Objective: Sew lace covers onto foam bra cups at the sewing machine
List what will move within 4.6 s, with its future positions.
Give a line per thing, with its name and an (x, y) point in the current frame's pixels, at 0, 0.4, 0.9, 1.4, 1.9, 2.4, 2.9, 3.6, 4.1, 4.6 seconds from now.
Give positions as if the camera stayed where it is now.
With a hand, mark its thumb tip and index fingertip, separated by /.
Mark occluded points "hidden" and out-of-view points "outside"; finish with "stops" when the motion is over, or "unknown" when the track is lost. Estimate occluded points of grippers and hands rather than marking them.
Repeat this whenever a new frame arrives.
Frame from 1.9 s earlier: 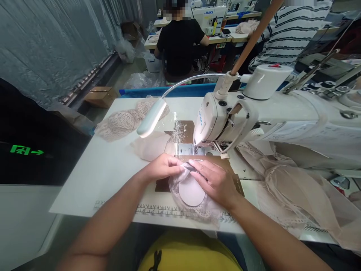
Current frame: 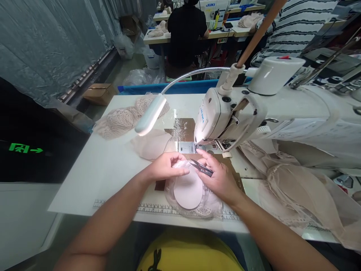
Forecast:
black thread snips: (202, 169) (201, 169) (201, 168) (198, 167) (198, 171) (217, 178) (189, 190) (201, 168) (199, 165) (201, 167)
left hand: (189, 172)/(186, 167) (188, 164)/(189, 168) (188, 164)/(190, 168) (189, 164)/(186, 171) (192, 169)/(184, 175) (187, 173)/(183, 172) (180, 162)/(169, 159) (181, 161)/(173, 161) (179, 156)/(172, 156) (178, 154)/(174, 153)
right hand: (198, 169)/(195, 150) (198, 168)/(192, 157) (198, 168)/(193, 158) (199, 168)/(192, 160) (196, 168)/(197, 177) (205, 179)/(205, 185) (191, 189)/(196, 193) (194, 169)/(192, 165) (191, 166)/(189, 163) (185, 165)/(182, 163)

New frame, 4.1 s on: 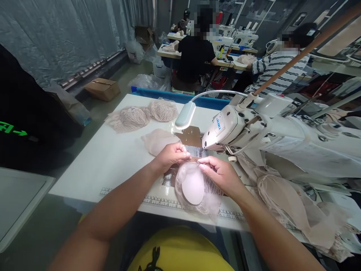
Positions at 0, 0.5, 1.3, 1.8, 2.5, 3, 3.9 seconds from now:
pink lace-covered foam bra cup: (195, 188) (194, 188) (186, 175) (188, 180) (187, 167) (185, 163) (192, 196)
black thread snips: (208, 165) (207, 168) (207, 173) (204, 173) (205, 170) (204, 170) (212, 180)
left hand: (192, 155)/(185, 155) (192, 153)/(186, 152) (196, 150)/(195, 150) (201, 171)/(200, 159) (195, 163)/(201, 154) (196, 162)/(200, 153) (198, 170)/(196, 168)
right hand: (201, 165)/(198, 163) (196, 164)/(192, 162) (207, 171)/(202, 173) (207, 172)/(199, 163) (209, 170)/(200, 161) (209, 171)/(199, 161) (208, 177)/(200, 173)

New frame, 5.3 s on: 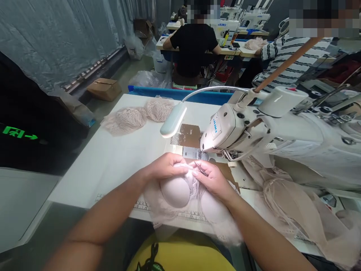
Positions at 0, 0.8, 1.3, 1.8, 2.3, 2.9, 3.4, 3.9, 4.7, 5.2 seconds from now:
pink lace-covered foam bra cup: (215, 209) (216, 211) (215, 209) (216, 214) (216, 211) (216, 214) (220, 204) (186, 185) (159, 110) (159, 110)
pink lace-covered foam bra cup: (171, 193) (171, 197) (174, 199) (170, 193) (170, 190) (171, 193) (173, 200) (144, 187) (130, 142) (123, 122)
black thread snips: (200, 170) (199, 172) (201, 171) (197, 169) (204, 169) (194, 170) (237, 184) (191, 177) (244, 193) (344, 217)
left hand: (189, 170)/(184, 172) (192, 175)/(179, 178) (175, 187)/(176, 181) (183, 174)/(182, 171) (188, 170)/(185, 172) (190, 173)/(187, 173) (176, 190)/(178, 179) (133, 175)/(133, 176) unknown
right hand: (192, 170)/(188, 168) (192, 173)/(190, 172) (191, 173)/(189, 169) (188, 171)/(190, 174) (201, 162)/(196, 160) (189, 171)/(188, 172) (223, 186)/(223, 175) (188, 172)/(183, 176) (235, 188)/(227, 183) (315, 204)/(314, 206)

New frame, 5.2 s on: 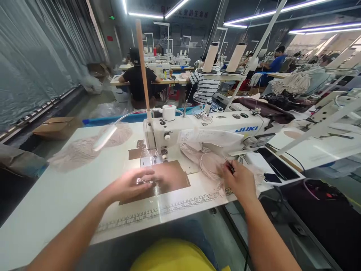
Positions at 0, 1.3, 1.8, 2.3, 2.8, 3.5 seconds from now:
black thread snips: (230, 167) (178, 200) (191, 174) (125, 200) (130, 195) (190, 172)
pink lace cup piece: (213, 166) (144, 210) (86, 195) (111, 235) (103, 240) (74, 202)
pink lace cover with foam cup: (214, 167) (150, 214) (106, 203) (110, 189) (111, 187) (120, 181)
left hand: (150, 184)/(154, 175) (175, 232)/(164, 220) (104, 187)/(111, 184) (114, 219)/(122, 208) (105, 222)/(115, 213) (113, 190)/(117, 191)
right hand: (221, 166)/(223, 168) (169, 205)/(165, 196) (188, 176)/(186, 172) (119, 203)/(123, 207) (125, 198)/(129, 202) (150, 193)/(150, 185)

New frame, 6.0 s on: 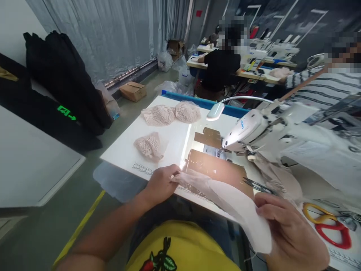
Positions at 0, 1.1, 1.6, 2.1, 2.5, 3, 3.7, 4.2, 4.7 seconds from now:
pink lace cover with foam cup: (226, 202) (222, 198) (233, 178) (224, 183) (216, 206) (214, 197) (216, 182) (220, 179) (210, 193)
left hand: (180, 179)/(181, 179) (217, 195)/(216, 195) (215, 186)/(214, 159) (203, 174)/(204, 181) (216, 193)/(213, 161) (213, 190)/(211, 195) (214, 184)/(217, 179) (199, 197)/(193, 200) (207, 194)/(203, 193)
right hand: (251, 219)/(255, 219) (241, 199)/(236, 199) (242, 179)/(244, 180) (253, 185)/(256, 189) (213, 196)/(213, 200) (224, 186)/(221, 170) (223, 184)/(224, 193) (238, 176)/(235, 178) (214, 188)/(215, 196)

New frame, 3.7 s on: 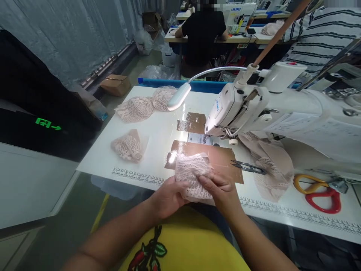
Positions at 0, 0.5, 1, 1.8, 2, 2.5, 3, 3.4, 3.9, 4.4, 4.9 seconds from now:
pink lace cover with foam cup: (193, 177) (197, 174) (186, 192) (185, 192) (186, 192) (189, 193) (193, 190) (176, 153) (186, 149) (188, 152) (187, 147)
left hand: (188, 182)/(196, 172) (176, 197)/(168, 203) (183, 194)/(180, 192) (186, 184)/(185, 184) (186, 184)/(187, 186) (190, 180)/(185, 186) (198, 181)/(193, 184) (171, 143)/(165, 151) (204, 158)/(201, 163) (203, 149)/(206, 148) (203, 146)/(205, 143)
right hand: (201, 179)/(204, 187) (215, 168)/(214, 169) (189, 186)/(192, 193) (190, 181)/(193, 189) (191, 182)/(193, 189) (191, 177)/(193, 184) (199, 174)/(203, 181) (218, 161)/(216, 161) (211, 155)/(202, 156) (214, 154)/(203, 152) (213, 151)/(203, 148)

